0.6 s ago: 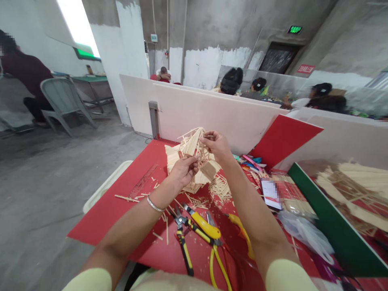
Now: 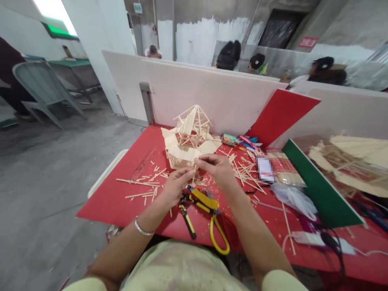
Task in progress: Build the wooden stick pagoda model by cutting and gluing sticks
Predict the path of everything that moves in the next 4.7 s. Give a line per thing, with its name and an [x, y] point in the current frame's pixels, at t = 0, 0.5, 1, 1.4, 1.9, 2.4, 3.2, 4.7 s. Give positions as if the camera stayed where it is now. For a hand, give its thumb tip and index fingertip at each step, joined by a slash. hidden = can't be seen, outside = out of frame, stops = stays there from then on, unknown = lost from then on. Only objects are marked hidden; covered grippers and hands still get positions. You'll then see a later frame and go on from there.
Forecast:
thin wooden stick: [195, 171] [179, 189] [173, 184] [172, 181] stops
yellow-handled cutting shears: [204, 199] [196, 195] [193, 193] [190, 196] stops
left hand: [196, 173]/[196, 172] [182, 191]/[181, 185] [176, 188]/[176, 187] [178, 187]/[178, 189] [180, 191]/[180, 192] stops
right hand: [196, 162]/[195, 162] [198, 202]/[198, 191] [198, 195]/[197, 186] [195, 201]/[191, 192] [191, 204]/[192, 190] stops

